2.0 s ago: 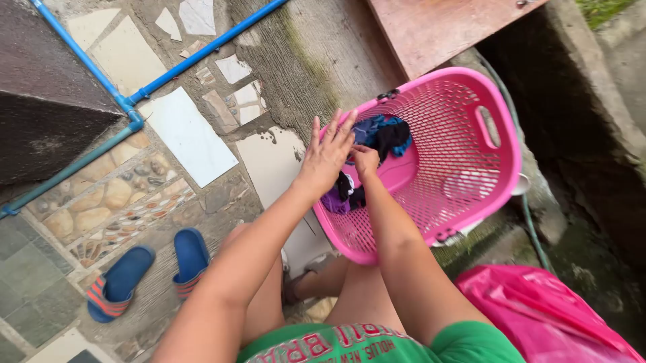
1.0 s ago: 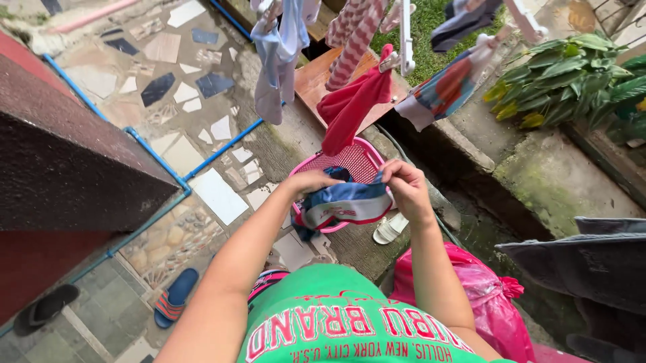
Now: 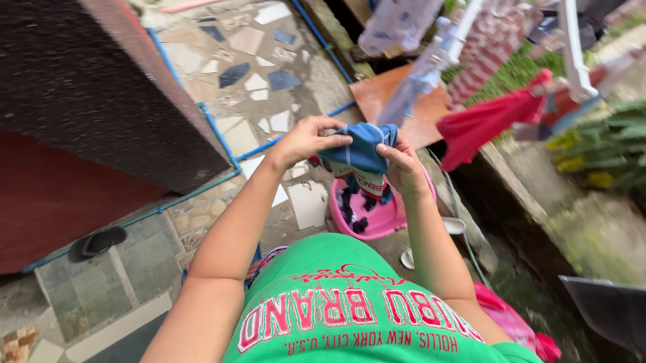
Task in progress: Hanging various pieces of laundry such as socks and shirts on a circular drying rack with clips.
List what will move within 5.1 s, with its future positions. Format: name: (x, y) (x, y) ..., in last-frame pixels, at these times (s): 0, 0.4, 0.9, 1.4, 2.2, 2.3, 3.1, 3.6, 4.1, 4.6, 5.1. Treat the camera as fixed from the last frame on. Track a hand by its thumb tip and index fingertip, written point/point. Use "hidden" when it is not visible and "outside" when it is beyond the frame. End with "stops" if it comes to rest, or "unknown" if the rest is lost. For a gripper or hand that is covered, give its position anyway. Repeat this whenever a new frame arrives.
blue briefs with white waistband: (359, 154) (322, 142) (357, 72) (402, 41) (503, 74) (508, 91) outside stops
white circular clip drying rack: (550, 25) (550, 25) outside outside outside outside (600, 64) (622, 6) outside outside outside
left hand: (345, 142)/(346, 132) (322, 102)/(319, 94) (339, 43)/(340, 45) (369, 33)/(367, 32) (457, 81)/(460, 73) (474, 94)/(478, 90) (500, 111)/(506, 111) outside (564, 25)/(601, 4) outside outside
right hand: (381, 147)/(378, 135) (348, 111)/(347, 98) (393, 8)/outside (430, 7)/(413, 0) (464, 77)/(502, 41) (478, 85)/(524, 57) (554, 114)/(614, 118) (577, 20)/(580, 3) outside/(568, 6) (565, 13)/(556, 3) (581, 10)/outside

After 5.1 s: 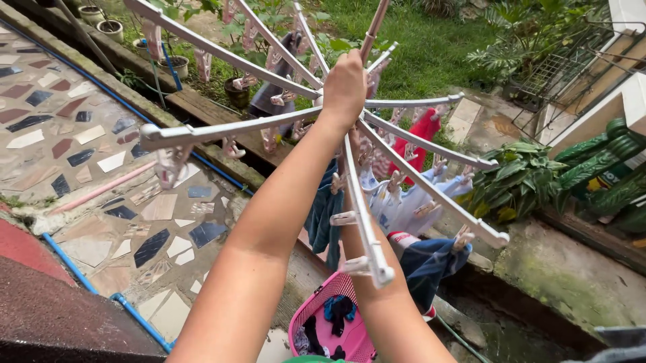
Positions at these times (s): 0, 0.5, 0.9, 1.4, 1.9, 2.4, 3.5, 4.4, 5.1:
white circular clip drying rack: (351, 107) (350, 107) (343, 101) (309, 95) (381, 156) stops
teal underwear: (339, 309) (339, 309) (339, 309) (339, 309) (339, 309) (339, 309) (339, 309) (296, 243) (279, 237)
left hand: (362, 66)/(358, 64) (363, 68)/(362, 63) (356, 62)/(360, 55) (347, 85)/(328, 43) (368, 138)/(358, 109) (347, 246)/(351, 220) (304, 283)/(309, 272) (312, 294)/(306, 272) (309, 226)/(312, 207)
right hand: (367, 119)/(350, 115) (365, 110)/(340, 106) (361, 105)/(337, 119) (352, 110)/(346, 104) (373, 171)/(367, 167) (383, 238)/(382, 232) (327, 293)/(328, 288) (329, 273)/(328, 271) (333, 239)/(322, 229)

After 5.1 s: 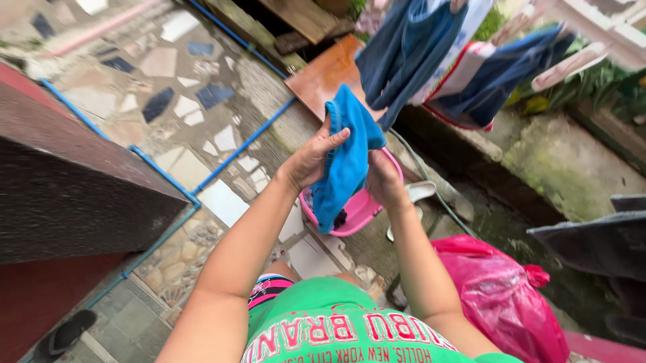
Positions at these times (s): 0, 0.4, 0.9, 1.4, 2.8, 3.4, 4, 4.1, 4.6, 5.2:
white circular clip drying rack: (596, 25) (596, 25) (596, 25) (596, 25) outside outside outside outside (565, 143) (565, 143)
teal underwear: (344, 156) (322, 169) (245, 164) (162, 156) (207, 47) (239, 95) (296, 107) (310, 108) (215, 102) (215, 102)
left hand: (347, 132)/(349, 104) (304, 109)/(309, 106) (294, 137)/(291, 116) (227, 115)/(209, 87) outside (255, 19)/(251, 16) (315, 62)/(311, 58) (327, 76)/(314, 61) (332, 127)/(308, 97) (328, 195)/(338, 191)
right hand: (374, 154)/(357, 138) (360, 150)/(350, 128) (320, 117)/(311, 96) (261, 99)/(261, 93) outside (312, 0)/outside (338, 57)/(338, 41) (340, 64)/(344, 40) (325, 123)/(343, 99) (382, 201)/(382, 196)

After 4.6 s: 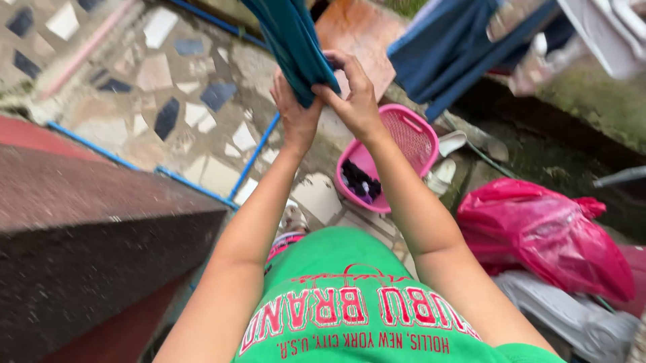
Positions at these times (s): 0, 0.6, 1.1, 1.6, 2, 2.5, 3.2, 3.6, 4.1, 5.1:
black sock: hidden (355, 170) (355, 170) (349, 169) (351, 171) (372, 142) (329, 138) (297, 154) (249, 197) (129, 139)
black sock: hidden (367, 184) (367, 184) (359, 194) (362, 193) (386, 175) (389, 156) (342, 165) (295, 197) (177, 151)
left hand: (327, 90)/(293, 66) (344, 162)/(352, 154) (345, 176)/(350, 170) (342, 177)/(349, 168) (342, 177)/(347, 170) (382, 161)/(383, 158) (354, 153)/(348, 134) (324, 160)/(322, 148) (275, 193)/(266, 183) (155, 136)/(145, 125)
right hand: (316, 89)/(327, 57) (402, 154)/(400, 148) (371, 182)/(370, 179) (349, 186)/(355, 162) (358, 185)/(359, 172) (381, 176)/(391, 152) (388, 137)/(387, 130) (352, 147)/(346, 135) (293, 176)/(287, 169) (184, 99)/(206, 51)

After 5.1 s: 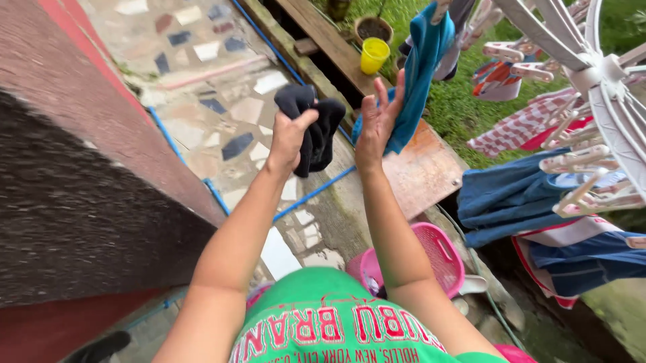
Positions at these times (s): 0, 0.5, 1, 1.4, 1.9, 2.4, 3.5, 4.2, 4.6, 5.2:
white circular clip drying rack: (600, 76) (600, 76) (600, 76) (621, 100) outside outside outside outside outside outside
black sock: (296, 109) (340, 93) (351, 55) (360, 31) (398, 65) (440, 78) (446, 117) stops
black sock: (323, 136) (358, 130) (364, 106) (371, 89) (397, 126) (411, 146) (461, 145) (446, 151) (431, 159) (436, 146)
left hand: (316, 116)/(314, 106) (352, 99)/(349, 88) (371, 68)/(367, 61) (386, 49)/(382, 49) (416, 88)/(413, 85) (438, 112)/(439, 105) (470, 157)/(469, 149) (448, 134)/(449, 126) (451, 131)/(442, 130) (450, 121)/(448, 119)
right hand: (364, 100)/(400, 77) (407, 134)/(447, 123) (429, 50)/(451, 30) outside (471, 77)/(466, 66) (466, 107)/(461, 101) (466, 145)/(484, 136) (509, 132)/(515, 105) (494, 116)/(491, 98) (496, 104)/(487, 95)

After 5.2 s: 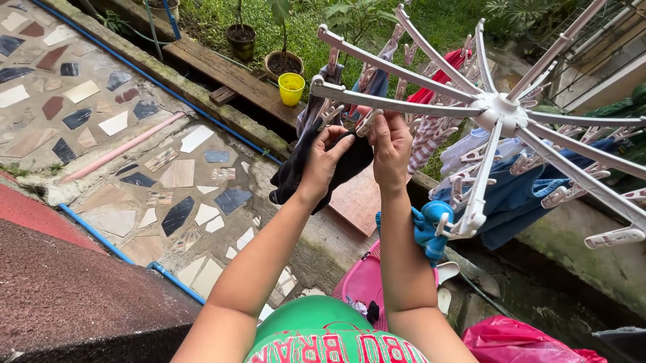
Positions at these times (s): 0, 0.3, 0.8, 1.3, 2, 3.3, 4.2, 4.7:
white circular clip drying rack: (500, 113) (506, 110) (514, 121) (514, 121) (514, 121) (514, 121) hidden hidden
black sock: (348, 163) (350, 166) (364, 144) (384, 133) hidden hidden hidden hidden
left hand: (351, 138)/(350, 137) (356, 141)/(356, 136) (363, 148)/(366, 133) (350, 184)/(355, 164) (389, 239)/(393, 220) (359, 280)/(354, 265) (340, 308)/(343, 296) (343, 308)/(347, 291)
right hand: (380, 115)/(371, 109) (382, 118)/(376, 109) (364, 146)/(391, 124) (348, 185)/(361, 161) (395, 242)/(399, 223) (398, 280)/(398, 258) (355, 321)/(349, 307) (356, 316)/(347, 308)

